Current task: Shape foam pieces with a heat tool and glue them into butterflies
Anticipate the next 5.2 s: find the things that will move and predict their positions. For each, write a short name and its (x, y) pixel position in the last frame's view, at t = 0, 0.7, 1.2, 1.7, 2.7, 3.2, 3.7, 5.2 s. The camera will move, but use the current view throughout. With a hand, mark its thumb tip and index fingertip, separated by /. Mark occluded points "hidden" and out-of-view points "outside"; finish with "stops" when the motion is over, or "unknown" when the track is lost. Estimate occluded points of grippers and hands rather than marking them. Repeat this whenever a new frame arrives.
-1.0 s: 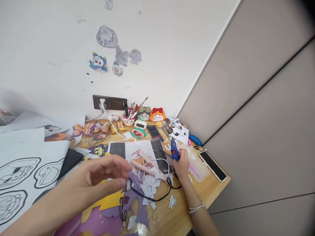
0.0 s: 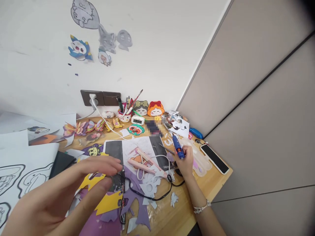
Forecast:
blue hot glue gun: (178, 147) (177, 147) (178, 147) (178, 148) (180, 148) (183, 147) (180, 148) (165, 175)
left hand: (107, 181)/(113, 172) (104, 181)/(103, 171) unknown
right hand: (176, 151)/(183, 154) (176, 151)/(183, 154) (177, 151)/(184, 154) (177, 151)/(183, 154) (179, 151)/(185, 154) (179, 150)/(186, 152) (179, 151)/(182, 149) (156, 188)/(171, 167)

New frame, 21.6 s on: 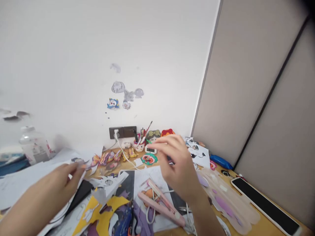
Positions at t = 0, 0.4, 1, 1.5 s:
blue hot glue gun: (125, 222) (125, 222) (125, 222) (114, 217)
left hand: (88, 168)/(88, 173) (99, 171)/(100, 175) outside (119, 228)/(110, 223)
right hand: (162, 151)/(147, 149) (153, 172)/(149, 172) (157, 190)/(158, 179) (153, 195)/(162, 193)

